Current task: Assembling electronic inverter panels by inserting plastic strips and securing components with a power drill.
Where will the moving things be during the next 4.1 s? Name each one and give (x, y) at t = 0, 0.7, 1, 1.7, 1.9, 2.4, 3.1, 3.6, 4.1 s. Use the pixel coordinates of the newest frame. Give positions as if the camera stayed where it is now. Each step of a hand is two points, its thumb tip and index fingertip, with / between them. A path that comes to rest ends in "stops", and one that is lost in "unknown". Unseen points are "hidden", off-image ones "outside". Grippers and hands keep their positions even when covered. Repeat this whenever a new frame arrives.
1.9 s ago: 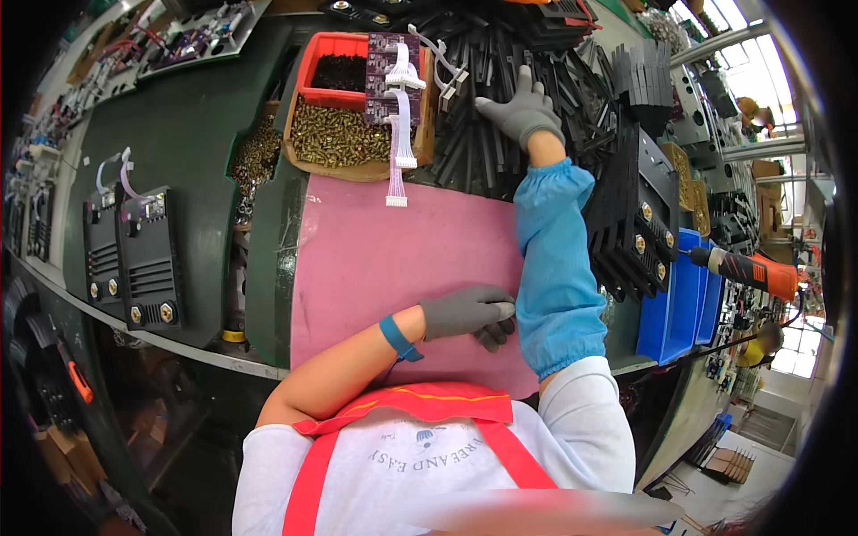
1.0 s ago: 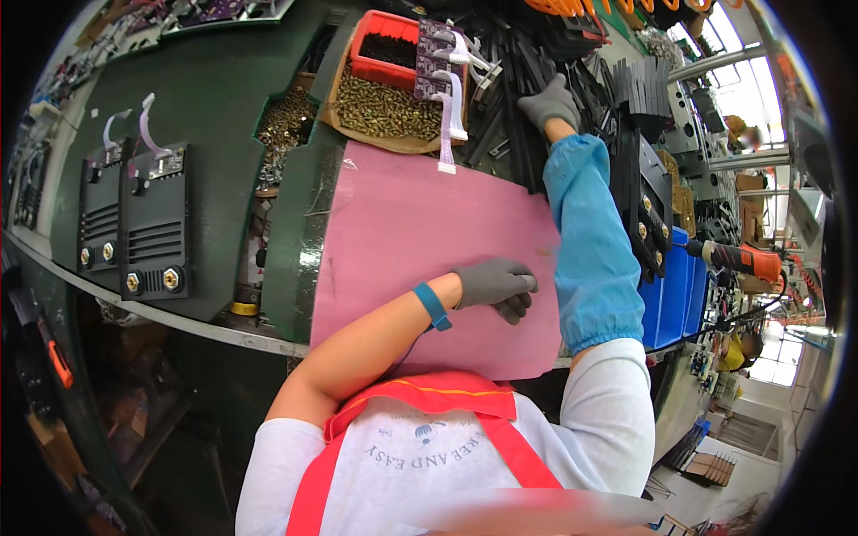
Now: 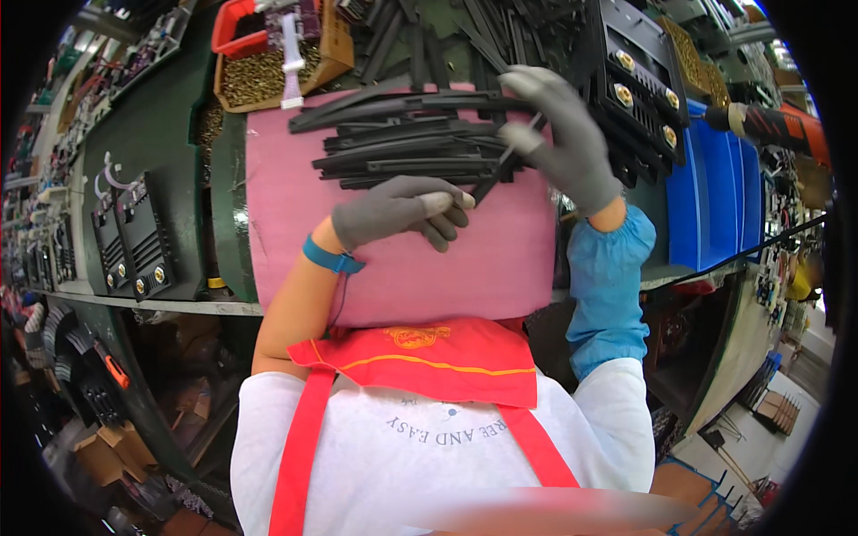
bunch of black plastic strips: (413, 139) (422, 160) stops
black plastic strip: (507, 161) (507, 161) (507, 161) (384, 263) (387, 262) (381, 271) (381, 281) (378, 284) (365, 283)
black plastic strip: hidden (404, 211) (404, 211) (400, 213) (390, 233) (398, 237) (383, 271) stops
black plastic strip: hidden hidden hidden (394, 214) (394, 214) (394, 214) (385, 258) (385, 253) (379, 252)
black plastic strip: hidden hidden hidden hidden hidden hidden hidden (458, 206) (413, 205)
black plastic strip: hidden hidden hidden hidden hidden hidden hidden (428, 207) (414, 227)
left hand: (445, 202)/(468, 208) (363, 234)/(363, 189) (370, 252)/(352, 212) (342, 238)/(332, 202) (350, 239)/(347, 205) (357, 268)/(349, 236) (378, 285)/(367, 241) (379, 291)/(375, 253) (328, 227)/(325, 205)
right hand: (507, 128)/(511, 74) (529, 188)/(513, 162) (536, 229)/(538, 207) (460, 226)/(457, 204) (453, 246)/(444, 230) (463, 219)/(461, 198) (426, 266)/(420, 246) (492, 229)/(482, 218) (455, 222)/(444, 208)

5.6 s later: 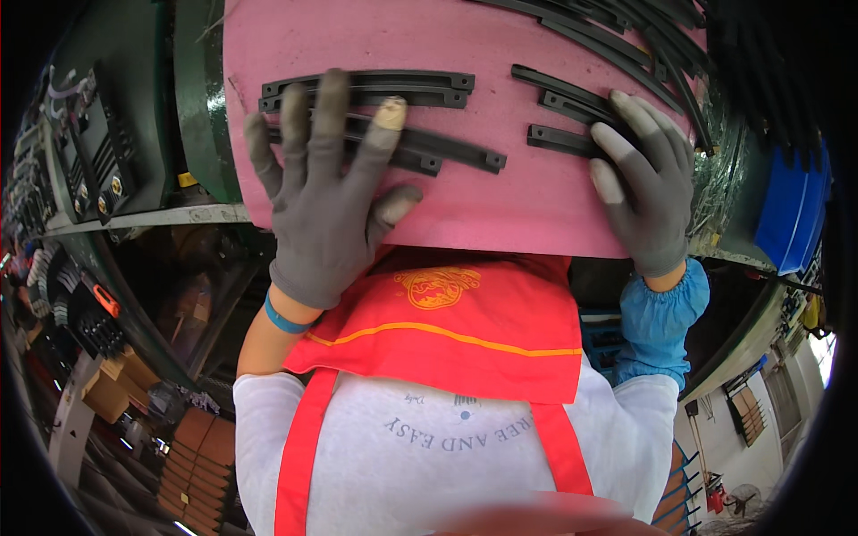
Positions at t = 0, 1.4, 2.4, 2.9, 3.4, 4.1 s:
black plastic strip: (351, 145) (404, 139) (352, 141) stops
black plastic strip: (426, 141) (415, 115) (370, 121) stops
black plastic strip: (373, 82) (375, 53) stops
black plastic strip: (576, 92) (590, 126) (621, 141) stops
black plastic strip: (579, 143) (587, 173) (597, 176) stops
black plastic strip: hidden hidden (607, 51) (602, 38) (588, 38) (588, 38)
left hand: (403, 174)/(396, 104) (457, 147)/(403, 51) (600, 52)/(601, 33) (559, 45)/(575, 24) (537, 145)/(554, 100) outside
right hand: (597, 162)/(595, 131) (640, 140)/(643, 115) (674, 54)/(675, 34) (689, 5)/outside (716, 18)/(717, 4) unknown

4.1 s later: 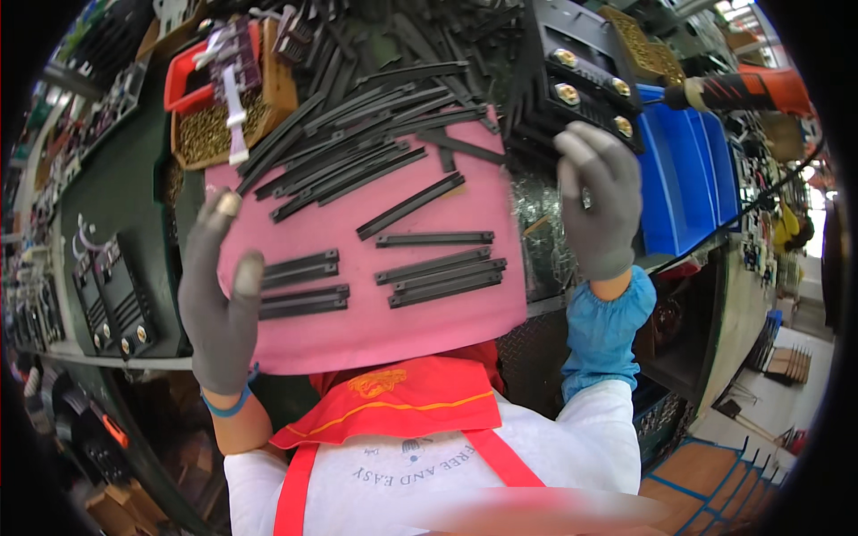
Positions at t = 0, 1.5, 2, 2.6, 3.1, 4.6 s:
black inverter panel with brass sockets: (585, 54) (352, 219) (281, 327) (294, 295) (296, 265) (289, 266)
black inverter panel with brass sockets: hidden (495, 319) (505, 269) (428, 221) (441, 251) (434, 253)
left hand: (246, 254)/(230, 200) (400, 365)/(411, 254) (286, 426)/(291, 352) (280, 397)/(302, 335) (282, 354)/(294, 300) (232, 97)/(236, 95)
right hand: (568, 166)/(563, 140) (484, 341)/(495, 340) (545, 317)/(538, 303) (462, 271)/(453, 260) (450, 324)/(439, 305) (748, 92)/(745, 73)

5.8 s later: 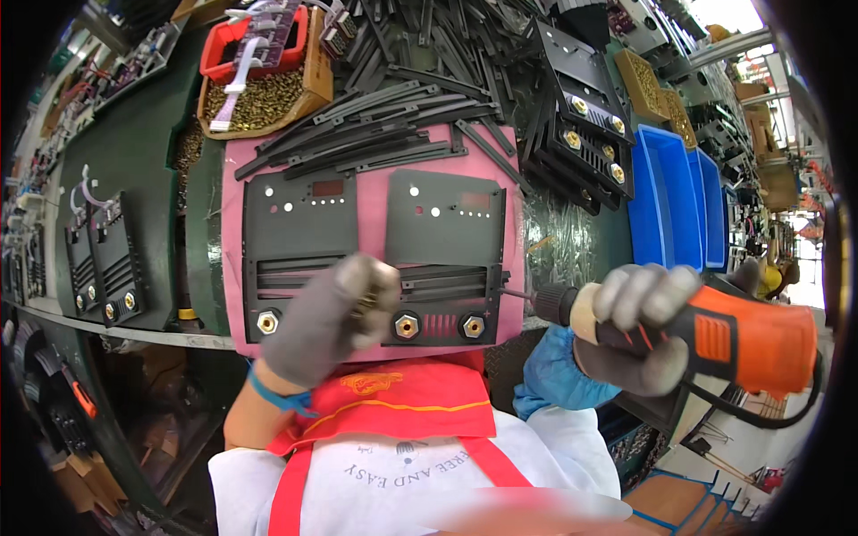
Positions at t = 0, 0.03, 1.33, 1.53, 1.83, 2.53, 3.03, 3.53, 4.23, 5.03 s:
black inverter panel with brass sockets: (444, 259) (444, 259) (444, 259) (444, 259) (444, 259) (447, 284) (447, 252) (446, 254) (472, 248) (454, 236)
orange and black power drill: (684, 328) (688, 334) (668, 311) (664, 285) (666, 269) (653, 239) (626, 204) (626, 206) (608, 200) (662, 272)
handful of brass screws: (367, 303) (385, 307) hidden hidden hidden hidden hidden hidden hidden (447, 292)
brass screw: hidden hidden (456, 285) (477, 278) (488, 270) (506, 250) (502, 246) (501, 246) stops
left hand: (350, 255)/(381, 270) (383, 267)/(410, 281) (279, 262)/(323, 281) (71, 316)/(93, 292) (202, 358)/(228, 344) (447, 375)/(455, 362) (454, 338)/(454, 334) (456, 339)/(453, 335) (455, 248)/(448, 226) (457, 256)/(469, 249)
right hand: (663, 350)/(656, 293) (677, 368)/(669, 311) (669, 369)/(667, 332) (686, 341)/(684, 303) (687, 303)/(675, 273) (658, 270)/(643, 245) (637, 242)/(619, 219) (630, 234)/(611, 215) (618, 215)/(598, 199) (698, 313)/(679, 295)

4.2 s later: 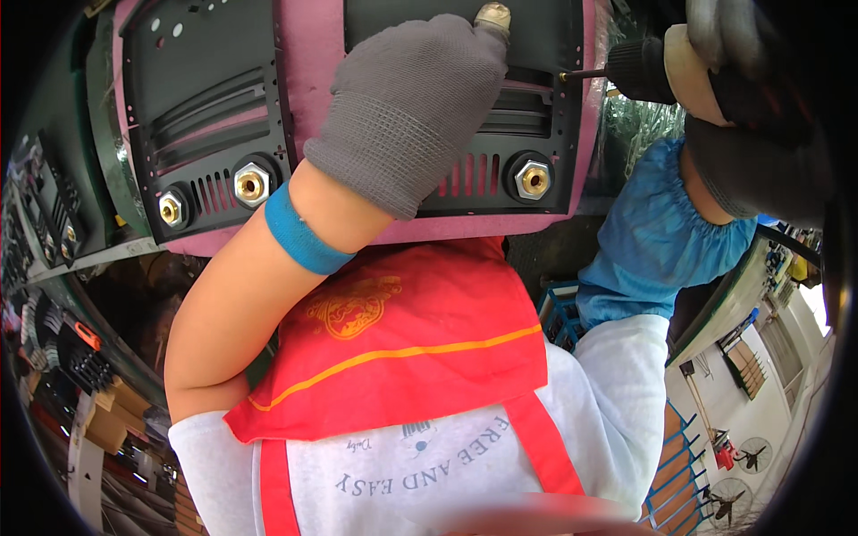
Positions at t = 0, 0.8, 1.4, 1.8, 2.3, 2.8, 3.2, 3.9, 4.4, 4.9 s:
black inverter panel with brass sockets: (516, 70) (486, 34) (486, 34) (486, 34) (460, 72) (459, 76) (462, 79) (471, 74) stops
orange and black power drill: (740, 83) (804, 275) (801, 304) (794, 286) (769, 194) (754, 163) (734, 165) (741, 150) (739, 151) (749, 159)
handful of brass screws: hidden (464, 144) (446, 171) (432, 208) hidden hidden hidden hidden hidden hidden
brass screw: hidden hidden (486, 108) (505, 111) (572, 105) (560, 102) (556, 112) (562, 100) stops
left hand: (485, 65)/(475, 28) (493, 73)/(515, 66) (468, 37)/(520, 149) (460, 96)/(509, 171) (434, 227)/(440, 217) (441, 228)/(445, 216) (444, 238)/(451, 221) (455, 234)/(468, 213) (457, 232)/(459, 223) (449, 236)/(475, 208)

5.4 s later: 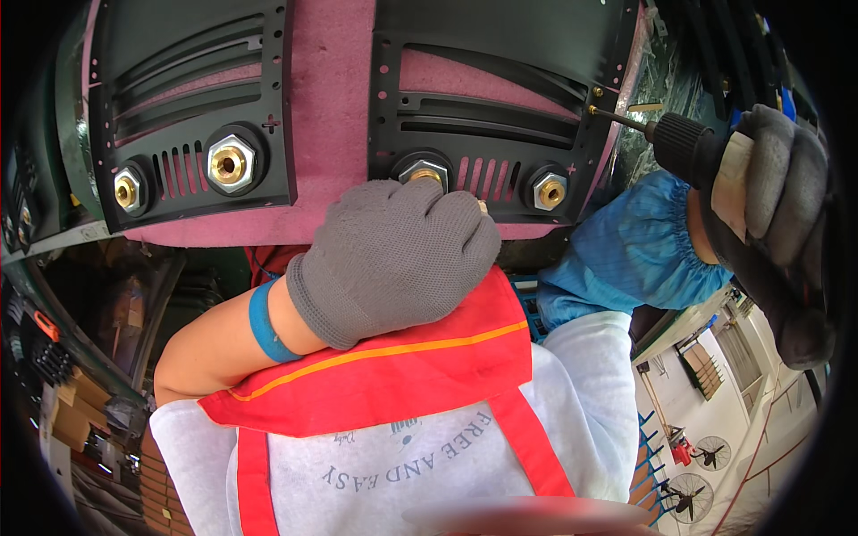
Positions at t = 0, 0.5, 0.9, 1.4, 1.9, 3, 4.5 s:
black inverter panel with brass sockets: (495, 62) (500, 58) (510, 54) (510, 54) (510, 54) (504, 63) (501, 79)
orange and black power drill: (764, 204) (764, 209) (804, 327) (778, 385) (782, 385) (771, 261) (737, 257)
brass screw: hidden hidden hidden hidden (628, 196) (634, 155) (604, 149)
left hand: (444, 238)/(482, 209) (459, 234)/(472, 211) (528, 182)/(554, 158) (557, 120)/(571, 112) (571, 102)/(581, 170) (461, 228)/(481, 213) (463, 243)/(474, 226)

